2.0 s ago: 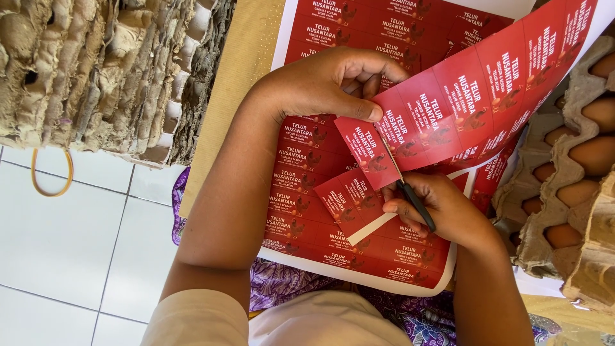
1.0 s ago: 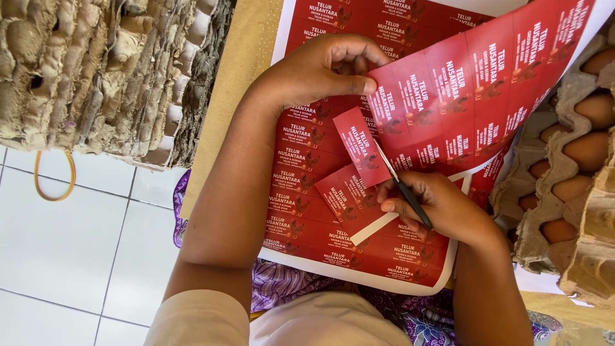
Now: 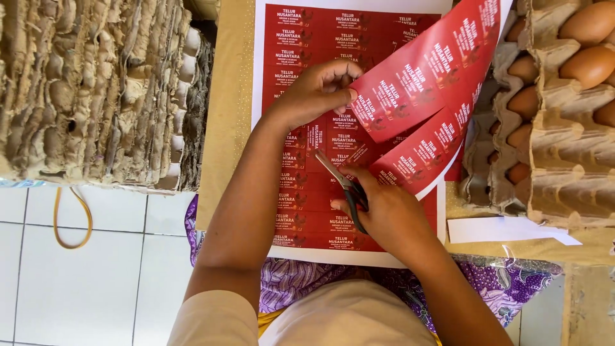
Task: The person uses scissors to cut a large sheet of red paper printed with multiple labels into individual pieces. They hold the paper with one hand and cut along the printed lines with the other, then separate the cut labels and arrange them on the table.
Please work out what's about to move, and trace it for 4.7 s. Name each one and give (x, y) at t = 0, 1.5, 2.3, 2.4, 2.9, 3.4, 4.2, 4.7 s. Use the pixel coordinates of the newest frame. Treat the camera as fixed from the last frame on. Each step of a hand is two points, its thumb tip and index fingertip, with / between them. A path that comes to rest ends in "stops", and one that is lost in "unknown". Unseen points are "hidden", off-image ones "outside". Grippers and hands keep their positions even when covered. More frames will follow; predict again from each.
black-handled scissors: (347, 185) (442, 229) (462, 211) (462, 208) (465, 208) (442, 201) (460, 205) (469, 203)
partly cut red label sheet: (437, 96) (382, 146) (357, 110) (364, 120) (310, 135) (253, 147) (271, 144) (271, 144)
bunch of cut red labels: hidden hidden (566, 134) (566, 134) (566, 134) (566, 134) (492, 108) (495, 98)
left hand: (355, 95)/(363, 85) (351, 182)/(347, 159) (335, 128)/(329, 113) (344, 130)/(338, 111) (282, 128)/(268, 93) (232, 149)/(194, 83) (438, 194)/(466, 164) (454, 125)/(463, 90)
right hand: (336, 204)/(346, 170) (420, 262)/(411, 230) (456, 242)/(436, 190) (457, 238)/(436, 192) (458, 240)/(441, 198) (425, 227)/(430, 189) (446, 227)/(442, 192) (459, 228)/(444, 193)

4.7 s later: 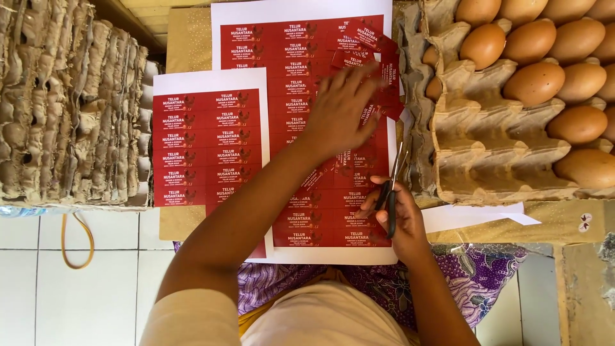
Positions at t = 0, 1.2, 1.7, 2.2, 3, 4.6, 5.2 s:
black-handled scissors: (391, 187) (392, 185) (394, 185) (401, 206) (550, 288) (518, 272) (472, 271)
white paper scrap: hidden (375, 90) (361, 96) (359, 122) (492, 211) (490, 212) (496, 210)
bunch of cut red labels: (370, 86) (354, 124) (337, 127) (321, 128) stops
left hand: (379, 116)/(383, 82) (359, 93)/(386, 66) (345, 96)/(360, 95) (348, 119)/(349, 103) (473, 242)/(486, 215) (467, 236)/(469, 217) (460, 241)/(466, 231)
right hand: (379, 213)/(373, 181) (376, 211)/(373, 180) (379, 210)/(374, 180) (380, 231)/(379, 196) (513, 305)/(544, 278) (486, 291)/(497, 246) (441, 295)/(449, 243)

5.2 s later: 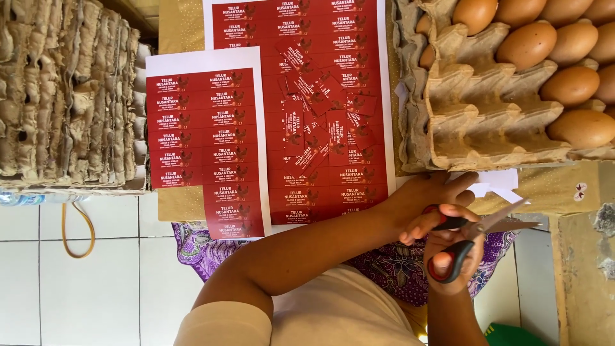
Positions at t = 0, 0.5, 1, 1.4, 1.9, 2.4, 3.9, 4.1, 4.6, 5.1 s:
black-handled scissors: (468, 234) (454, 234) (444, 234) (446, 192) (255, 178) (221, 144) (192, 124) stops
white paper scrap: (492, 181) (479, 182) (470, 183) (450, 190) stops
bunch of cut red labels: (315, 104) (315, 104) (315, 104) (315, 104) (315, 104) (315, 104) (331, 68) (329, 78) (335, 89) (324, 96)
left hand: (457, 215)/(463, 205) (415, 199)/(406, 205) (429, 206)/(438, 203) (403, 207)/(412, 208) (291, 174)/(300, 165) (257, 140)/(271, 143) (301, 103)/(289, 74) (298, 94)/(271, 64) (297, 96)/(294, 78) (297, 101)/(283, 63)
right hand: (438, 259)/(446, 210) (421, 261)/(421, 215) (421, 257)/(425, 209) (422, 212)/(452, 190) (292, 209)/(300, 180) (266, 193)/(261, 162) (322, 77)/(333, 53) (324, 86)/(336, 64) (337, 93)/(344, 80) (326, 108)/(333, 94)

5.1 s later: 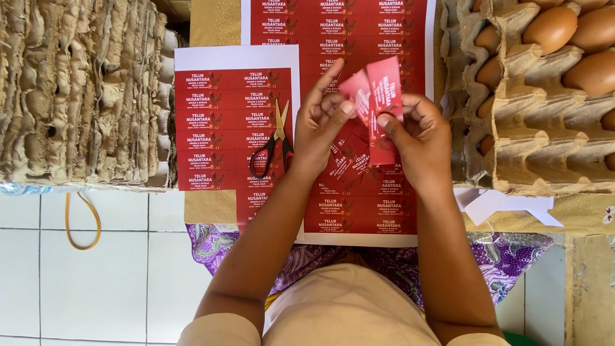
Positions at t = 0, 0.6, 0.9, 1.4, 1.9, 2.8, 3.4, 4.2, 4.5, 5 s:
bunch of cut red labels: (376, 104) (379, 92) (362, 86) (306, 82) (276, 87) (277, 90) (345, 90) (358, 92) (356, 95) (353, 92)
left hand: (353, 108)/(336, 65) (357, 109)/(369, 105) (353, 100)/(366, 104) (307, 88)/(318, 71) (275, 88)/(287, 60) (263, 89)/(293, 79) (311, 91)/(335, 88) (356, 104)/(352, 93) (325, 80)/(342, 80) (358, 106)/(347, 88)
right hand: (378, 117)/(386, 102) (383, 99)/(390, 92) (378, 98)/(385, 78) (342, 125)/(358, 89) (334, 151)/(352, 111) (337, 129)/(342, 118) (364, 89)/(369, 80) (373, 87)/(386, 70) (378, 89)/(392, 69) (375, 92)/(381, 68)

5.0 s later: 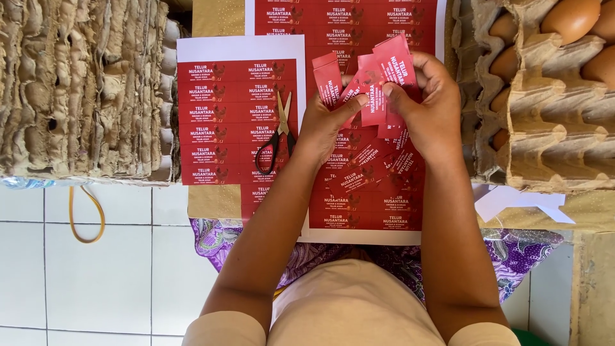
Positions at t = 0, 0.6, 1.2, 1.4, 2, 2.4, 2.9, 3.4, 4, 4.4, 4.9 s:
bunch of cut red labels: (360, 85) (344, 90) (372, 83) (374, 81) (378, 86) (360, 93) (368, 88) (379, 88) (379, 83) (377, 99) (375, 93)
left hand: (366, 99)/(354, 80) (313, 75)/(329, 55) (362, 96)/(350, 87) (369, 103)/(361, 97) (361, 101)/(353, 102) (340, 87)/(332, 81) (341, 82)/(343, 81) (375, 102)/(373, 91) (364, 93)/(360, 99) (378, 112)/(378, 92) (369, 97)/(371, 99)
right hand: (384, 84)/(391, 59) (367, 106)/(372, 84) (389, 79)/(405, 61) (399, 74)/(417, 57) (422, 68)/(424, 59) (412, 74)/(417, 62) (408, 77)/(418, 62) (404, 83)/(421, 56) (412, 84)/(430, 58) (393, 92)/(388, 74) (390, 84)/(393, 60)

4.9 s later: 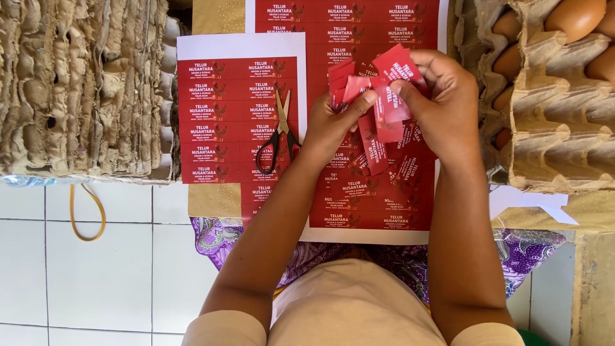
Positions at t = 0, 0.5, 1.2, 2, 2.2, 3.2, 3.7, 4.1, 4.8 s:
bunch of cut red labels: (375, 91) (365, 79) (356, 73) (352, 74) (354, 74) (367, 77) (345, 89) (349, 134) (352, 135)
left hand: (370, 96)/(371, 98) (362, 89)/(363, 76) (348, 80)/(337, 61) (353, 82)/(352, 71) (352, 82)/(350, 69) (369, 98)/(365, 78) (346, 85)/(348, 90) (364, 114)/(366, 123) (370, 111)/(369, 116)
right hand: (390, 83)/(393, 58) (392, 71)/(404, 59) (393, 74)/(402, 68) (393, 80)/(398, 59) (391, 86)/(389, 91) (373, 82)/(383, 89) (330, 122)/(376, 47) (337, 175)/(340, 68) (347, 156)/(332, 72)

